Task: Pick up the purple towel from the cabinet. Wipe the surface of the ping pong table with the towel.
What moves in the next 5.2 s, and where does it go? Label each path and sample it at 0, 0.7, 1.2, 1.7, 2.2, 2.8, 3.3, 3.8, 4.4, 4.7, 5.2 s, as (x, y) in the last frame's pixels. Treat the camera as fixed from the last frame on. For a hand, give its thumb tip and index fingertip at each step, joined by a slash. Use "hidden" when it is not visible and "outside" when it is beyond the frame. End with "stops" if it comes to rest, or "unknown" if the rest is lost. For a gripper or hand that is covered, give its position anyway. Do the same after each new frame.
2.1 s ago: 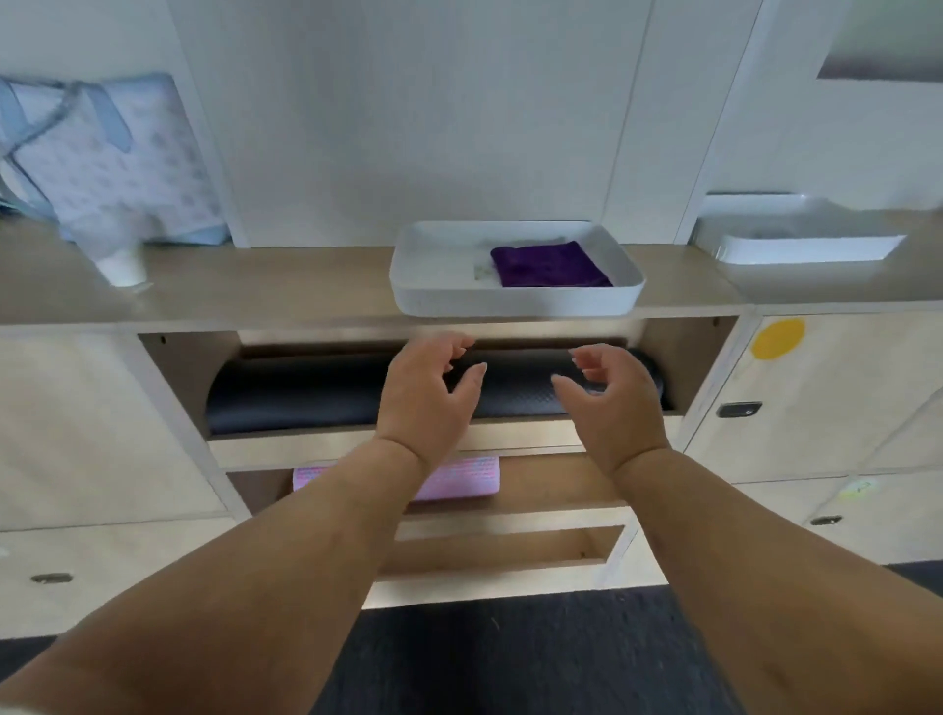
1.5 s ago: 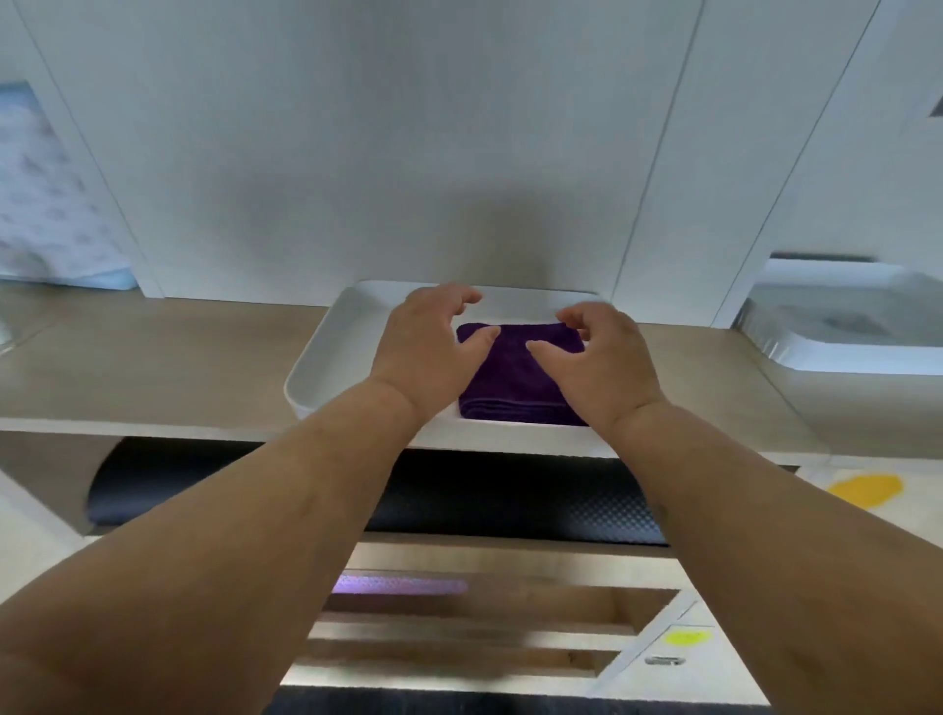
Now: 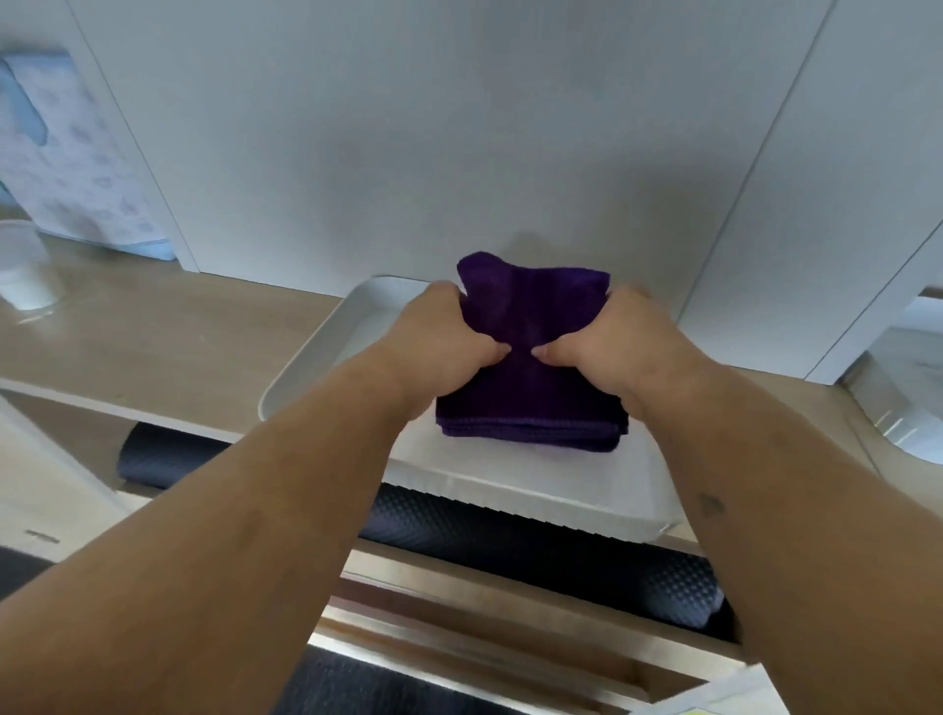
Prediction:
folded purple towel: (530, 354) outside outside hidden hidden hidden hidden hidden hidden hidden hidden
left hand: (511, 343)/(491, 321) outside unknown
right hand: (518, 352)/(584, 316) outside outside unknown

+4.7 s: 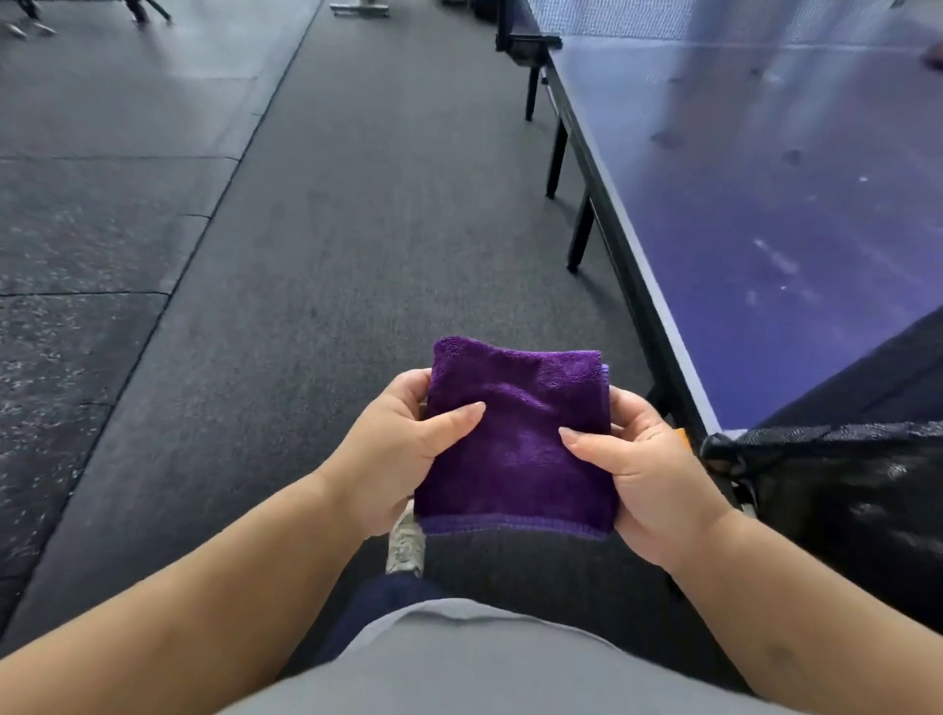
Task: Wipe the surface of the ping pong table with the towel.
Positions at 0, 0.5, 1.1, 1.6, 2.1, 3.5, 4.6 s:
folded purple towel: (517, 438) (601, 279) (720, 332) (745, 359) (747, 364) (732, 352) (825, 357)
left hand: (479, 409)/(471, 381) (592, 252)/(598, 242) (715, 308)/(732, 305) (748, 333)/(759, 335) (740, 286)/(752, 292) stops
right hand: (558, 435)/(556, 387) (623, 289)/(642, 277) (745, 356)/(775, 350) (773, 383)/(796, 393) (716, 322)/(786, 356) (698, 325)/(752, 336) (800, 318)/(868, 341)

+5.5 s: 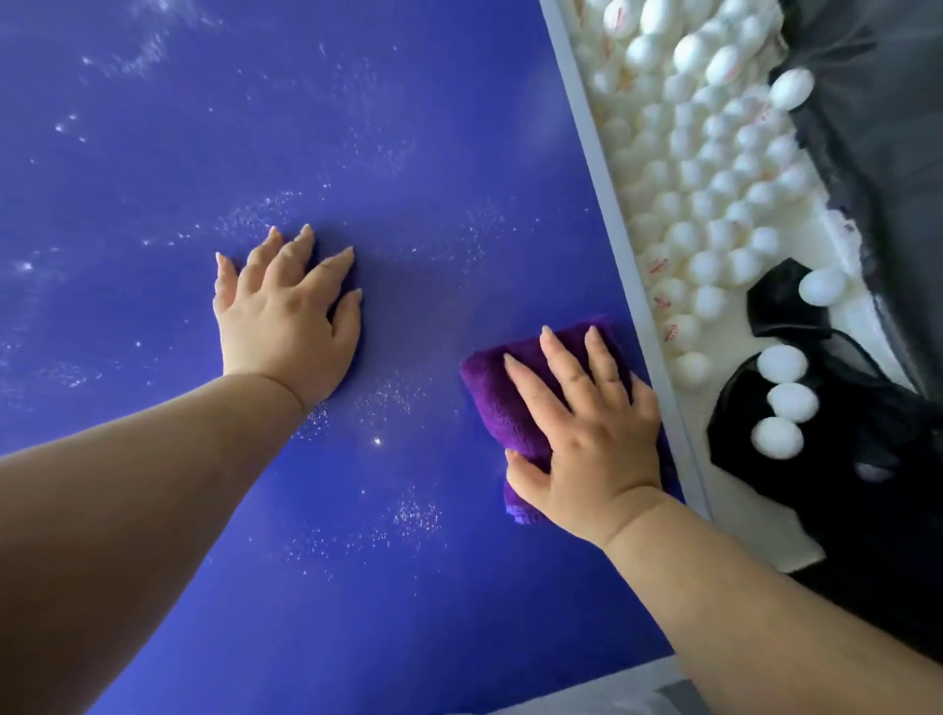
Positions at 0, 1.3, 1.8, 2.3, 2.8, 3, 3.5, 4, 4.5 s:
folded purple towel: (564, 416) (563, 284) (496, 310) (475, 246) (487, 176) (486, 295) (449, 199) (471, 109) (493, 62)
right hand: (513, 452)/(514, 364) (501, 300)/(522, 232) (435, 332)/(444, 255) (415, 266)/(428, 188) (415, 188)/(441, 113) (435, 329)/(434, 246) (388, 213)/(397, 133) (407, 117)/(431, 50) (437, 69)/(459, 7)

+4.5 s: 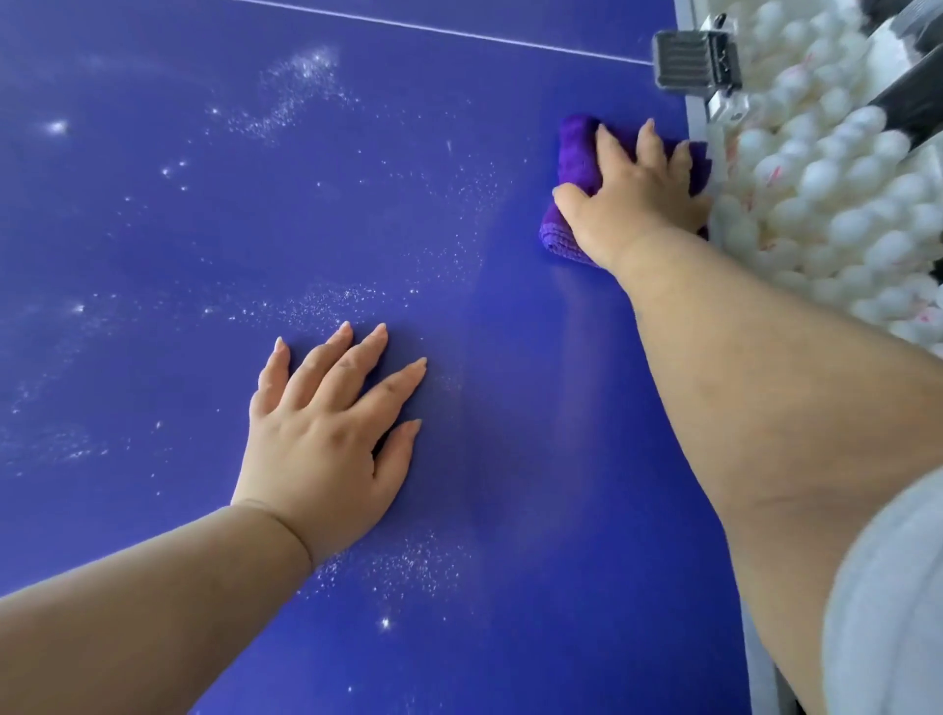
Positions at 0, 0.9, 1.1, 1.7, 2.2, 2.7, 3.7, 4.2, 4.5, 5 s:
folded purple towel: (626, 195) (539, 265) (537, 262) (597, 175) (552, 218) (547, 132) (573, 140) (479, 88) (563, 123) (456, 178)
left hand: (404, 419)/(407, 372) (406, 417)/(408, 371) (406, 375)/(406, 338) (397, 265)/(399, 227) (395, 268)/(394, 234) (395, 270)/(394, 236) (397, 271)/(395, 237) (395, 274)/(395, 234) (396, 273)/(396, 233) (387, 270)/(376, 244)
right hand: (564, 190)/(603, 132) (481, 275)/(493, 194) (477, 275)/(492, 193) (549, 171)/(583, 109) (508, 221)/(516, 150) (494, 132)/(507, 65) (538, 144)/(536, 84) (432, 95)/(428, 32) (526, 130)/(524, 72) (408, 196)/(395, 123)

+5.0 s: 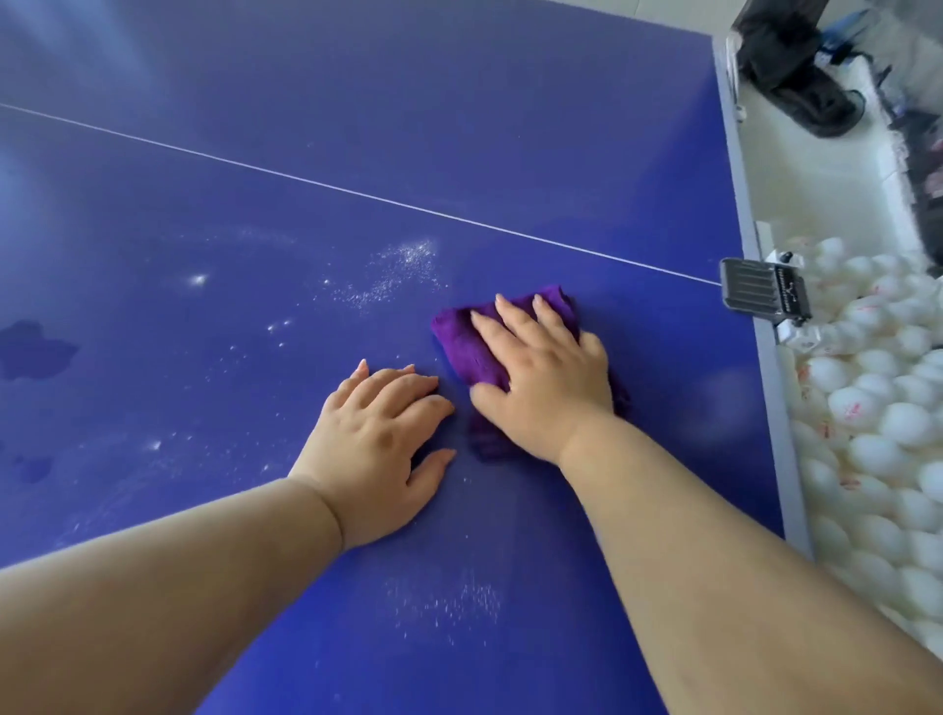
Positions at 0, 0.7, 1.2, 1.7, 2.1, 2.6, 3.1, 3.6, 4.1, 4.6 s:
folded purple towel: (525, 370) (535, 520) (484, 502) (490, 360) (599, 459) (571, 663) outside outside outside outside
left hand: (444, 453)/(437, 419) (327, 549)/(343, 494) (328, 553)/(342, 496) (328, 551)/(342, 495) (326, 549)/(341, 493) (329, 555)/(340, 494) (299, 598)/(317, 533) outside outside outside
right hand: (477, 382)/(477, 313) (476, 551)/(479, 456) (423, 524)/(429, 427) (430, 355)/(451, 295) (545, 454)/(572, 388) (505, 681)/(524, 554) outside outside outside/(500, 643) outside/(575, 656)

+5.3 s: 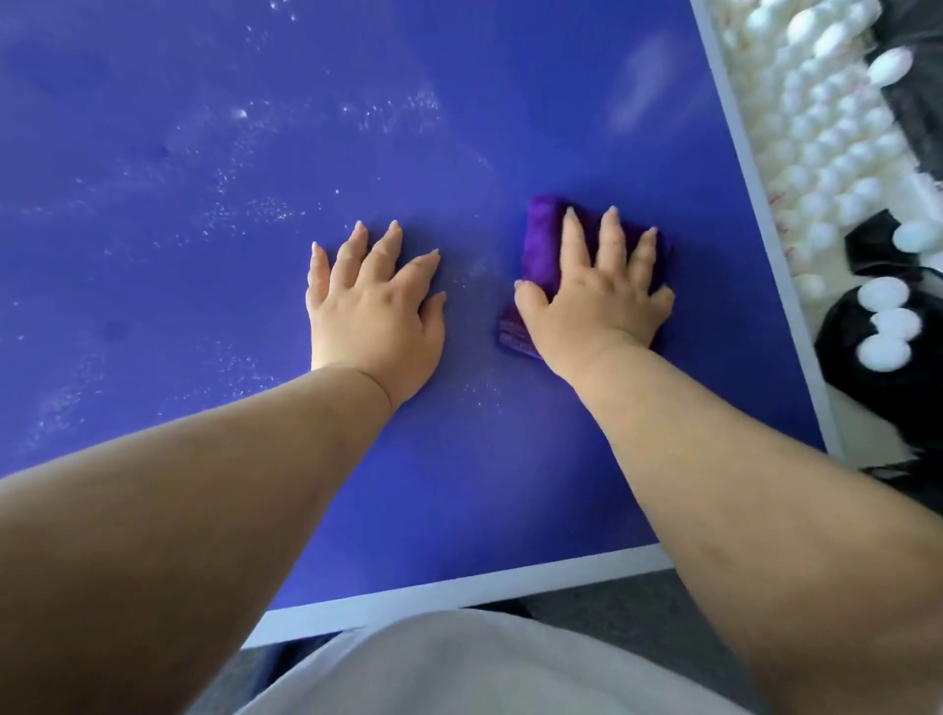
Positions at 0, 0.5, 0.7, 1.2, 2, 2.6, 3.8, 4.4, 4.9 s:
folded purple towel: (585, 283) (646, 378) (511, 396) (533, 329) (396, 353) (408, 191) (369, 73) outside outside
left hand: (430, 292)/(428, 256) (293, 373)/(283, 321) (292, 372)/(284, 319) (289, 372)/(283, 319) (241, 332)/(241, 286) (253, 95)/(238, 59) (251, 102)/(239, 71) (250, 102)/(241, 79) (250, 104)/(242, 81)
right hand: (519, 276)/(571, 207) (580, 374)/(639, 304) (433, 410)/(477, 317) (461, 329)/(511, 249) (329, 378)/(360, 281) (343, 202)/(382, 126) (310, 77)/(337, 2) outside outside

